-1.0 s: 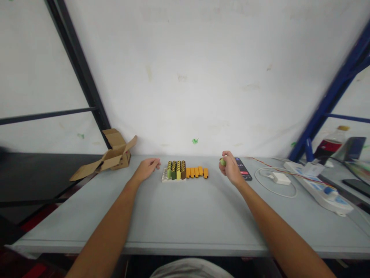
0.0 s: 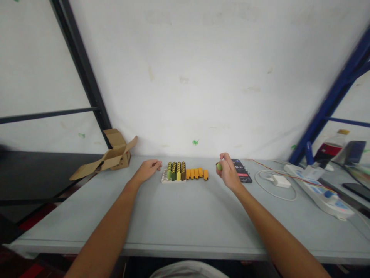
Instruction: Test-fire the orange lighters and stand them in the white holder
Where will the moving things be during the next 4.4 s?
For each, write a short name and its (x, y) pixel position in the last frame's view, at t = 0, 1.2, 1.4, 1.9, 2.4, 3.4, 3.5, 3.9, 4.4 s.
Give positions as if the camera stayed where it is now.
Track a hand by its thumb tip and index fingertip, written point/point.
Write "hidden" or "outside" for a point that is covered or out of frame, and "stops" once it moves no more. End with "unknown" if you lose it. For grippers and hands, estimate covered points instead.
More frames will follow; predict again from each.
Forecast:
light green lighter: (219, 167) (211, 166) (200, 173) (168, 164) (167, 175) stops
left hand: (163, 162)/(161, 169) (165, 158)/(165, 160) (184, 167)/(184, 163) (168, 164)/(166, 164) (169, 176)/(163, 175) (168, 179)/(165, 177) (169, 178)/(166, 176) (171, 176)/(164, 177) (170, 179)/(164, 180)
right hand: (220, 161)/(221, 160) (210, 169)/(215, 162) (200, 180)/(203, 171) (207, 170)/(207, 164) (212, 170)/(211, 169) (207, 180)/(204, 171) (207, 180)/(204, 171) (207, 180)/(204, 173) (207, 176)/(204, 170)

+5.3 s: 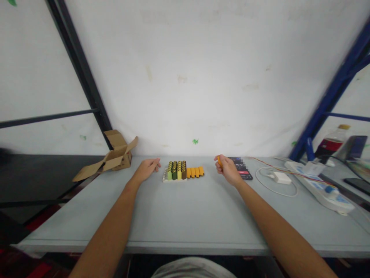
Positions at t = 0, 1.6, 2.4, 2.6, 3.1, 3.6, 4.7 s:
orange lighter: (219, 161) (217, 165) (208, 168) (196, 174) (179, 162) (163, 165) (166, 166)
left hand: (161, 159)/(160, 168) (164, 161)/(163, 169) (175, 161)/(174, 155) (191, 175)/(191, 169) (179, 161)/(177, 160) (166, 163)/(163, 164) (168, 169)/(169, 169)
right hand: (220, 154)/(216, 160) (218, 161)/(219, 160) (205, 169)/(210, 164) (196, 181)/(201, 173) (196, 177)/(200, 166) (214, 167)/(211, 162) (204, 177)/(200, 173)

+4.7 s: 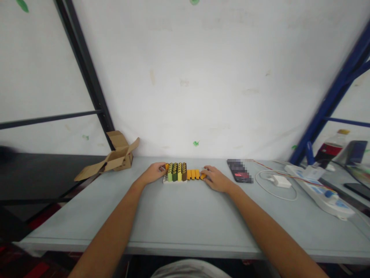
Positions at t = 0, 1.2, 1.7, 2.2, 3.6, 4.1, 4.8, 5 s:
orange lighter: (202, 174) (221, 164) (218, 167) (217, 168) (217, 168) (203, 172) (158, 160) (165, 167)
left hand: (169, 170)/(169, 171) (167, 168)/(171, 170) (169, 165)/(170, 170) (169, 165)/(171, 170) (168, 163)/(169, 171) (175, 160)/(175, 161) (161, 157)/(159, 156) (166, 165)/(162, 163)
right hand: (204, 179)/(200, 175) (219, 157)/(219, 165) (218, 161)/(218, 161) (216, 162)/(218, 161) (218, 163)/(219, 161) (201, 177)/(205, 170) (206, 170)/(208, 165) (208, 170)/(208, 168)

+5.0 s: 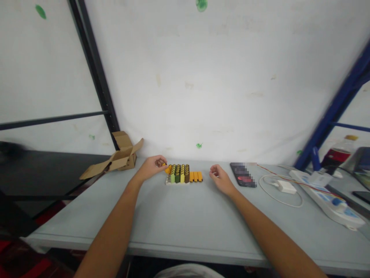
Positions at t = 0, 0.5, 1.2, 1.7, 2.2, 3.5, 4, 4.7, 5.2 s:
orange lighter: (200, 177) (200, 177) (201, 178) (216, 165) (221, 165) (218, 171) (215, 173) (182, 168) (168, 170)
left hand: (169, 166)/(166, 164) (171, 169)/(166, 163) (172, 170)/(169, 163) (163, 159)/(163, 163) (164, 159)/(164, 164) (166, 161)/(166, 167) (167, 160)/(166, 164) (180, 169)/(179, 167) (170, 172)/(167, 172)
right hand: (211, 173)/(211, 171) (211, 180)/(205, 172) (202, 183)/(197, 179) (219, 162)/(213, 166) (222, 159)/(218, 166) (220, 167)/(220, 166) (215, 166)/(217, 167) (198, 179)/(200, 169) (208, 178)/(205, 173)

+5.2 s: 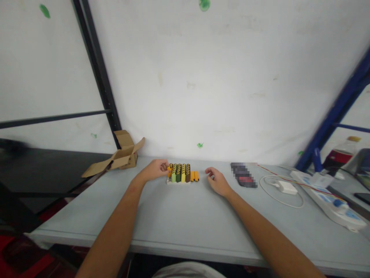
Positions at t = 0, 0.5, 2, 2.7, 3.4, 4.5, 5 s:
orange lighter: (197, 176) (197, 176) (218, 168) (221, 170) (217, 171) (196, 178) (163, 163)
left hand: (171, 171)/(168, 171) (173, 173)/(166, 172) (170, 175)/(173, 167) (168, 172)/(170, 169) (167, 172)/(170, 169) (198, 183)/(198, 178) (166, 162)/(163, 163)
right hand: (209, 177)/(205, 173) (203, 183)/(197, 173) (217, 163)/(218, 173) (220, 163)/(220, 166) (218, 167)/(217, 168) (196, 187)/(196, 173) (203, 178)/(201, 175)

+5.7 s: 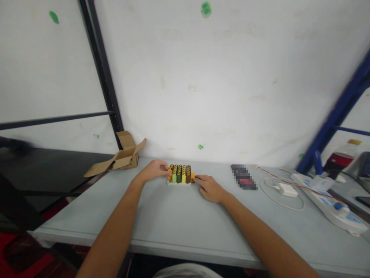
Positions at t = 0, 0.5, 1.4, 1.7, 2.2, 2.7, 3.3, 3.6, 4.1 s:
orange lighter: (193, 178) (196, 180) (210, 172) (214, 168) (220, 171) (219, 172) (212, 176) (211, 178) (198, 179)
left hand: (173, 175)/(167, 175) (172, 179)/(168, 177) (168, 174)/(169, 171) (168, 174)/(169, 171) (169, 174)/(170, 173) (169, 174)/(170, 173) (170, 174)/(170, 173) (166, 169)/(167, 169) (190, 174)/(189, 171)
right hand: (202, 188)/(192, 181) (201, 187)/(194, 186) (210, 168)/(207, 173) (211, 167)/(210, 172) (220, 165)/(220, 175) (220, 168)/(219, 177) (213, 171)/(208, 180) (211, 180)/(206, 177) (198, 181)/(195, 178)

